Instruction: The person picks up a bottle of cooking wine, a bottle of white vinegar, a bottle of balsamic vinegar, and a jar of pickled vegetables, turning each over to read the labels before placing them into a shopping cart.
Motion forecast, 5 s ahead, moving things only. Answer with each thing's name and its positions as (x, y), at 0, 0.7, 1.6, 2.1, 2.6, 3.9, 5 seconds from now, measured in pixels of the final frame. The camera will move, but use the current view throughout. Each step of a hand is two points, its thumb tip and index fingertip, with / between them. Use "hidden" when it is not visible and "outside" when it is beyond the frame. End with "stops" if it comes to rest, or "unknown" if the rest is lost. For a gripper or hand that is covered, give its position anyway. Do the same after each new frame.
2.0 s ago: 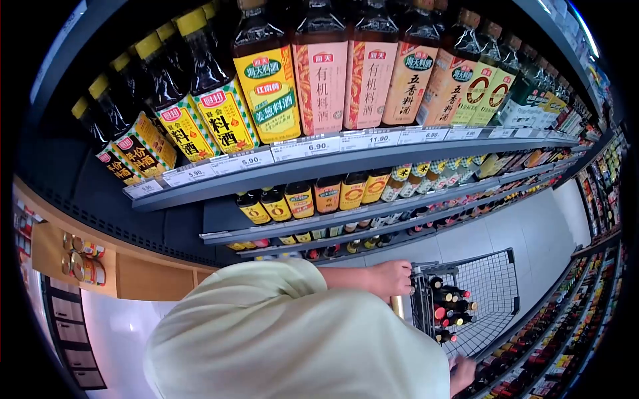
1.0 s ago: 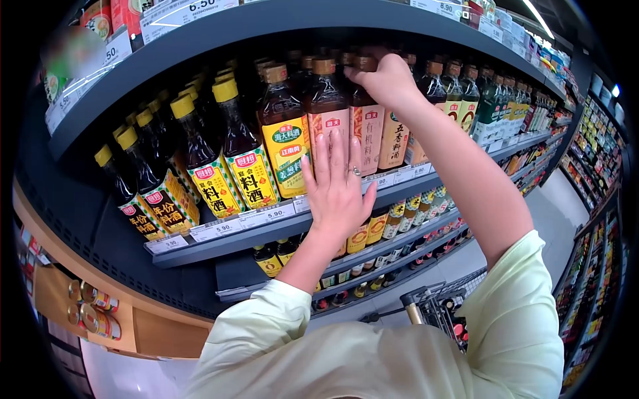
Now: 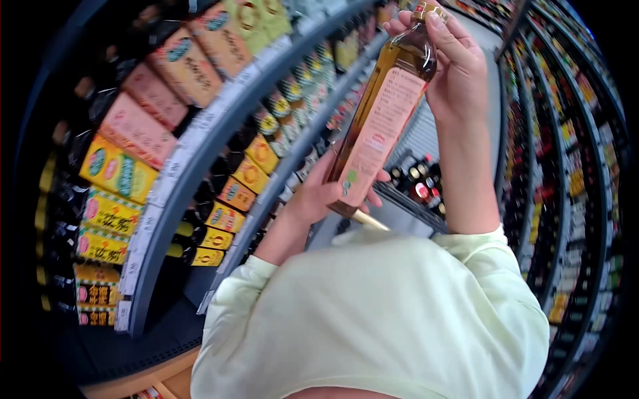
pink-labeled cooking wine bottle: (386, 118) (431, 184) (428, 187) (428, 190) (425, 190) (419, 190) (420, 194)
left hand: (338, 191)/(368, 145) (428, 204)/(427, 180) (424, 200)/(424, 185) (415, 202)/(422, 197) (420, 205)/(416, 180) (419, 207)/(415, 190) (422, 223)/(415, 188)
right hand: (432, 14)/(419, 1) (446, 173)/(456, 154) (456, 167)/(454, 154) (455, 170)/(453, 156) (459, 167)/(460, 161) (448, 178)/(455, 159) (457, 175)/(449, 162)

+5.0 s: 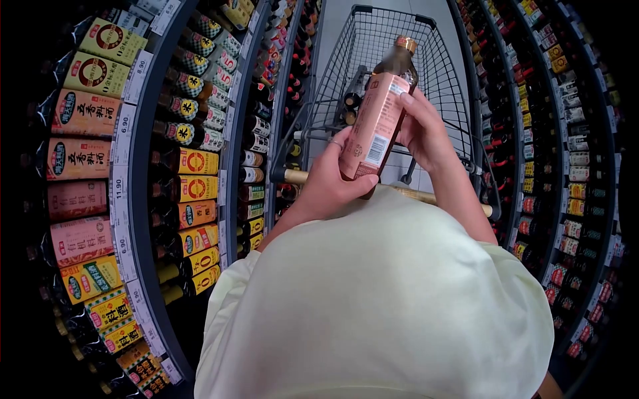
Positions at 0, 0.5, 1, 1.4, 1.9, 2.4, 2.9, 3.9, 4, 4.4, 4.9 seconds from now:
pink-labeled cooking wine bottle: (378, 120) (395, 122) (397, 122) (400, 124) (401, 127) (400, 129) (398, 126) (404, 121) (403, 121) (403, 119) (407, 129)
left hand: (376, 177)/(356, 130) (374, 178)/(356, 120) (378, 168)/(363, 136) (379, 176)/(370, 135) (379, 175)/(374, 136) (374, 155)/(370, 136) (374, 156)/(369, 135) (386, 171)/(371, 133) (389, 176)/(370, 133) (389, 174)/(369, 131) (378, 147)/(379, 131)
right hand: (400, 99)/(389, 81) (412, 91)/(412, 85) (423, 86)/(409, 87) (427, 91)/(408, 85) (427, 90)/(405, 88) (426, 89)/(401, 89) (412, 96)/(412, 84) (430, 85)/(418, 81) (428, 89)/(421, 81) (418, 92)/(417, 79) (433, 87)/(412, 88)

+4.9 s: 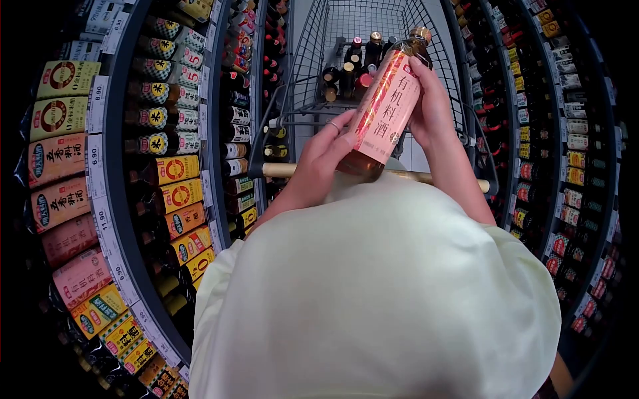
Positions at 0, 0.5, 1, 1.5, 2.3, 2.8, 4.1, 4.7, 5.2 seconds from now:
pink-labeled cooking wine bottle: (387, 110) (415, 120) (388, 28) (418, 18) (405, 45) (406, 54) (401, 54) stops
wire shopping cart with gold handle: (367, 78) (367, 78) (367, 78) (367, 68) (364, 69) (363, 66) (362, 57) (379, 54) (383, 47)
left hand: (355, 136)/(356, 115) (376, 157)/(379, 115) (303, 125)/(290, 98) (307, 135)/(296, 112) (304, 136)/(298, 118) (306, 140)/(300, 118) (314, 140)/(304, 121) (321, 119)/(312, 105) (322, 111)/(311, 102)
right hand: (414, 60)/(390, 62) (480, 94)/(459, 90) (441, 9)/(431, 17) (429, 5)/(434, 11) (407, 34)/(416, 44) (400, 42)/(412, 47) (389, 23)/(393, 11) unknown

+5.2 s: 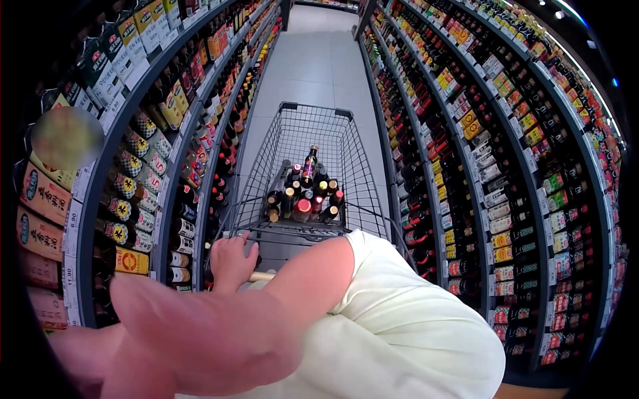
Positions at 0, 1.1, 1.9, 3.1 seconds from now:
wire shopping cart with gold handle: (310, 190) (278, 205) (282, 194) (300, 187)

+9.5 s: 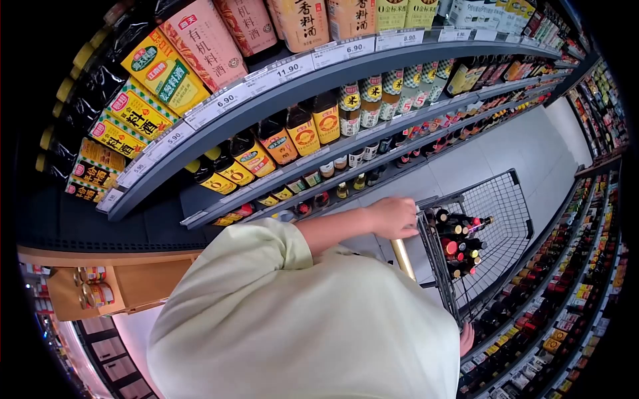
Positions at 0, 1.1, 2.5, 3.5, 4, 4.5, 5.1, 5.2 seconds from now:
wire shopping cart with gold handle: (467, 242) (475, 240) (497, 221) (498, 192) (504, 183) (514, 174) (510, 158) (510, 158)
left hand: (414, 235)/(412, 225) (414, 232)/(417, 225) (448, 190)/(453, 188) (460, 169)/(459, 170) (469, 164)/(470, 166) (477, 178)/(482, 162) (457, 115)/(442, 97) (457, 115)/(441, 99)
right hand: (455, 329)/(463, 322) (452, 342)/(453, 350) (478, 321)/(479, 321) (481, 301)/(488, 304) (488, 292)/(495, 293) (529, 207)/(533, 198) (443, 63)/(446, 56) (439, 61)/(441, 55)

